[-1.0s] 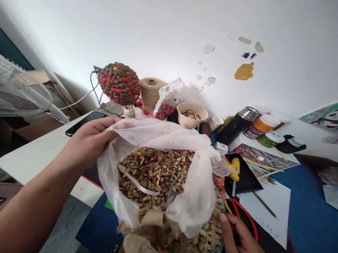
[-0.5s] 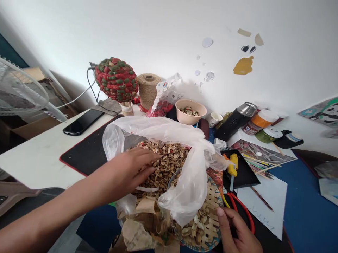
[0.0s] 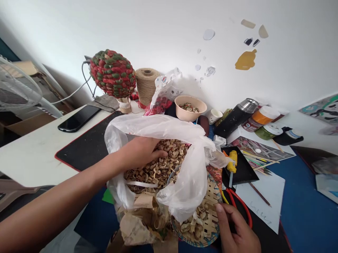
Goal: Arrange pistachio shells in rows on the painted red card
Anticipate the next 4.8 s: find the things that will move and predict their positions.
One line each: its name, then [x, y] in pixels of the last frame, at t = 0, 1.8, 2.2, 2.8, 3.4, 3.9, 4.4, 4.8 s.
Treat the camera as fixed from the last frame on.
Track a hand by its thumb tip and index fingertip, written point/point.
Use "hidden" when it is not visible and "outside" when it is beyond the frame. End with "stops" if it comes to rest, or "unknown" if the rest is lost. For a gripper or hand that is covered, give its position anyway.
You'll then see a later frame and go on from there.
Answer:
left hand: [165, 153]/[166, 138] [151, 158]/[155, 163] [161, 185]/[166, 192] [139, 153]/[138, 150] [154, 172]/[155, 176] [152, 165]/[151, 172] [150, 164]/[149, 173] [151, 163]/[159, 163]

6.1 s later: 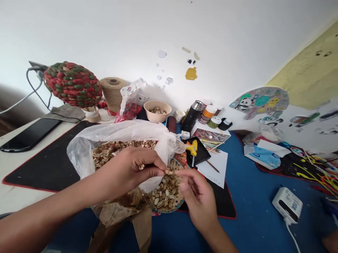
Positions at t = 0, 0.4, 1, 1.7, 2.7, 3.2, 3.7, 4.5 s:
pistachio shell: [168, 171] [166, 174] [164, 180] [178, 180] hidden hidden hidden hidden
left hand: [165, 169]/[165, 174] [164, 170]/[159, 179] [150, 165]/[150, 172] [123, 157]/[133, 155] [134, 155]/[139, 158] [129, 170]/[135, 175] [132, 147]/[137, 149] [134, 144]/[134, 146]
right hand: [181, 180]/[174, 177] [167, 173]/[162, 179] [165, 179]/[161, 187] [178, 182]/[176, 182] [197, 177]/[195, 181] [194, 178]/[194, 181] [193, 178]/[193, 181] [192, 179]/[191, 183]

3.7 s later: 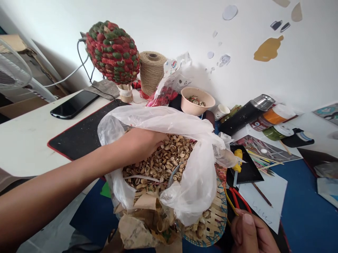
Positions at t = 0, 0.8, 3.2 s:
left hand: [161, 140]/[166, 144] [164, 137]/[163, 139] [167, 151]/[168, 157]
right hand: [242, 211]/[235, 210] [240, 212]/[229, 209] [232, 215]/[219, 211]

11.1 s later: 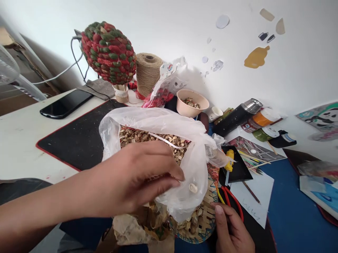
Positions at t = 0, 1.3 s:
left hand: [176, 175]/[179, 182] [193, 185]/[199, 196]

